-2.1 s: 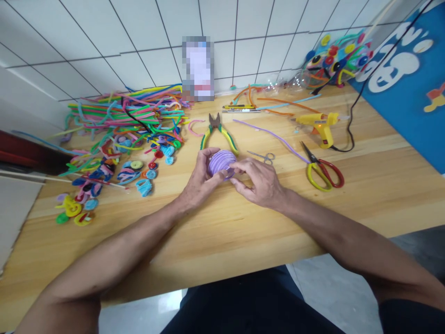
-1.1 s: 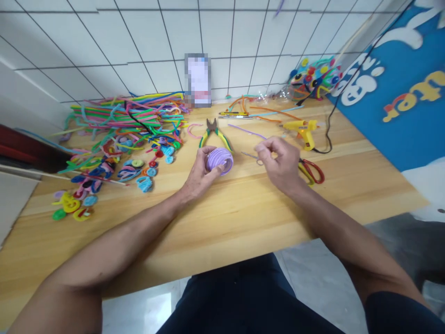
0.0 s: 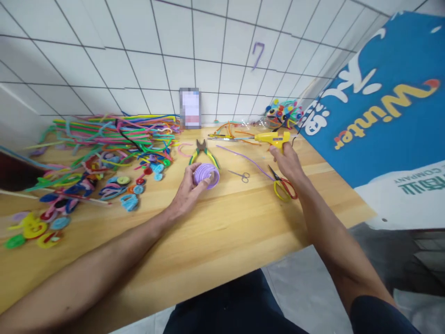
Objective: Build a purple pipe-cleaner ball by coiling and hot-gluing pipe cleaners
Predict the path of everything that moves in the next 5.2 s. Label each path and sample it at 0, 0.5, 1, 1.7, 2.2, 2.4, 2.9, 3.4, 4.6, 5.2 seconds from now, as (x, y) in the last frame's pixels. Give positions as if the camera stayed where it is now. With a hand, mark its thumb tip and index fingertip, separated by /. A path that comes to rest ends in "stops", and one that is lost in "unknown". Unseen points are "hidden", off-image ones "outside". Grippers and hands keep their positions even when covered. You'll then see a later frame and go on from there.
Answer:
yellow hot glue gun: (274, 138) (241, 158) (237, 161) (237, 162) (238, 162) (238, 162) (239, 162) (239, 162) (239, 162) hidden
right hand: (269, 148)/(272, 147) (234, 167)/(245, 170) (235, 170)/(244, 173) (237, 172)/(241, 173) (238, 172)/(243, 174) stops

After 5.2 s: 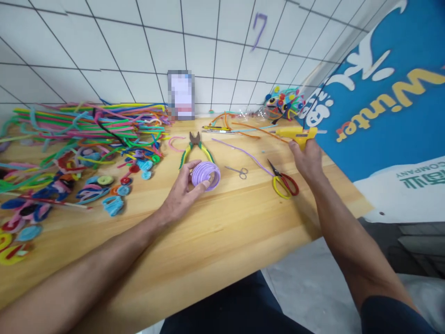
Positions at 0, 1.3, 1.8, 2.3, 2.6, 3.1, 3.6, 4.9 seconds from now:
small silver scissors: (238, 172) (238, 172) (238, 172) (228, 179) (225, 188) (225, 187) (221, 187) (220, 189)

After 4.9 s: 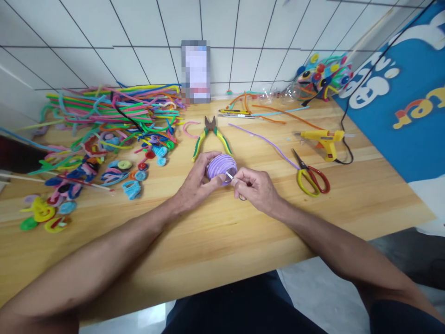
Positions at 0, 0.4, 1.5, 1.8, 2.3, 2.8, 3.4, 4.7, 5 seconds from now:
small silver scissors: (236, 181) (236, 181) (235, 183) (235, 183) (235, 183) (248, 176) (253, 175) stops
right hand: (233, 183)/(235, 188) (233, 183)/(235, 189) (232, 184)/(234, 191) (232, 185)/(235, 191) (231, 184)/(234, 190) (244, 173)/(239, 172) (252, 166)/(248, 177) (249, 167)/(241, 177) (247, 167)/(239, 171)

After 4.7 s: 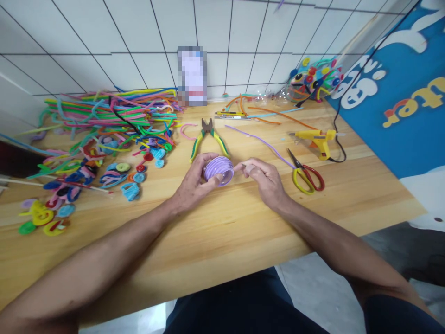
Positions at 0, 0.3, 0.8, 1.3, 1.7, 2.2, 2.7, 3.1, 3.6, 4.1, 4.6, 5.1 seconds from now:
small silver scissors: (249, 173) (248, 171) (255, 169) (252, 159) (244, 177) (244, 176) (244, 175) (244, 174) (246, 174) (249, 174) (252, 174) (254, 174)
right hand: (245, 167)/(237, 176) (243, 167)/(235, 171) (242, 171)/(246, 164) (253, 163)/(250, 161) (248, 178)/(243, 179) (247, 177)/(243, 179) (246, 176)/(243, 177) (244, 176)/(242, 177) (240, 172)/(239, 174) (238, 173)/(238, 178) (239, 178)/(239, 183) (247, 161)/(249, 160)

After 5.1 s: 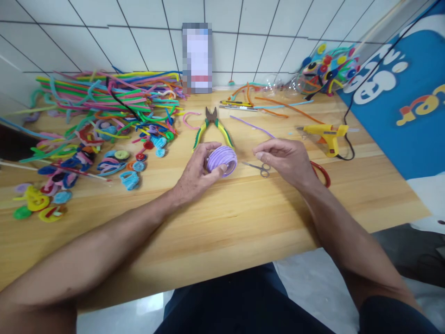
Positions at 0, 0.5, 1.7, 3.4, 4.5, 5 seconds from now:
yellow hot glue gun: (328, 134) (328, 134) (328, 134) (346, 119) (341, 116) (302, 122)
right hand: (253, 153)/(255, 152) (318, 107)/(313, 128) (265, 136)/(263, 134) (335, 133)/(334, 129) (330, 130)/(330, 131) (297, 138)/(294, 132)

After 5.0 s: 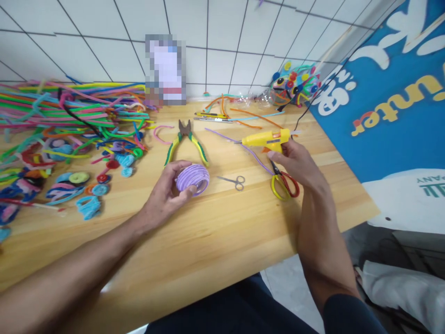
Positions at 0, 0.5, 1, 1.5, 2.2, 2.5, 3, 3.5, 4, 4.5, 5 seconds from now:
yellow hot glue gun: (268, 139) (259, 148) (262, 142) (266, 118) (248, 134) (261, 126) (304, 116) (296, 125) (289, 133) (302, 137) (302, 137)
right hand: (266, 152)/(264, 146) (260, 157)/(259, 151) (261, 153)/(260, 146) (266, 130)/(266, 126) (250, 143)/(251, 138) (265, 136)/(265, 132) (295, 128)/(300, 130) unknown

